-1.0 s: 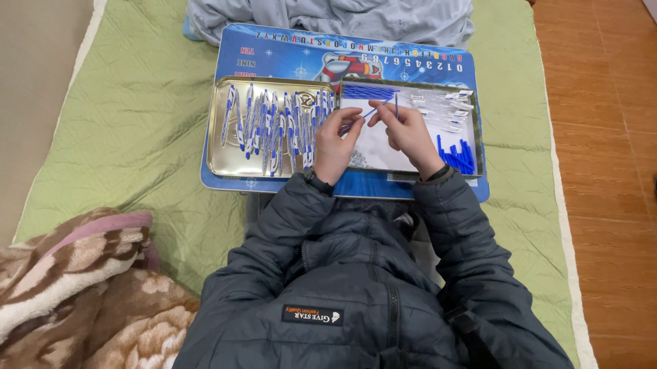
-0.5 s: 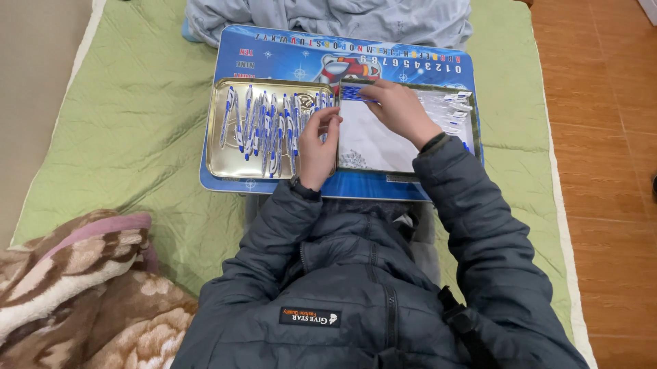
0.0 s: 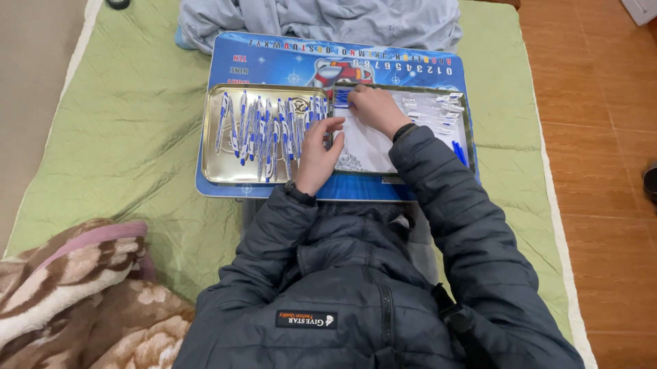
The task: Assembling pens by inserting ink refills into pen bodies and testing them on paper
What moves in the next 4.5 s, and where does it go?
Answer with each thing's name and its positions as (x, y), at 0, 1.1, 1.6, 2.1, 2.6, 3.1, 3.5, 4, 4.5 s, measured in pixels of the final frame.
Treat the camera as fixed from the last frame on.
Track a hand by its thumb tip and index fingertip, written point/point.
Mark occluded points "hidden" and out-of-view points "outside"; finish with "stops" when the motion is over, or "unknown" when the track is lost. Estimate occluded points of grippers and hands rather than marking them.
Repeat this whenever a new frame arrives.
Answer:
blue ink refill: hidden (399, 124) (432, 126) (401, 144) (383, 155) (374, 158) (386, 151) (398, 143) (396, 159)
blue and white pen body: hidden hidden (292, 124) (333, 125) (334, 121) (341, 129) (352, 141) (347, 145) (351, 155)
left hand: (341, 135)/(343, 121) (290, 132)/(279, 119) (300, 121)/(296, 101) (333, 127)/(338, 113) (336, 129)/(336, 115) (345, 136)/(340, 122) (359, 145)/(353, 129) (359, 147)/(349, 136) (364, 152)/(354, 150)
right hand: (353, 108)/(353, 103) (382, 122)/(378, 122) (422, 121)/(401, 120) (394, 136)/(373, 140) (367, 142)/(360, 130) (360, 145)/(354, 135) (366, 144)/(359, 136) (389, 138)/(373, 127) (369, 145)/(365, 138)

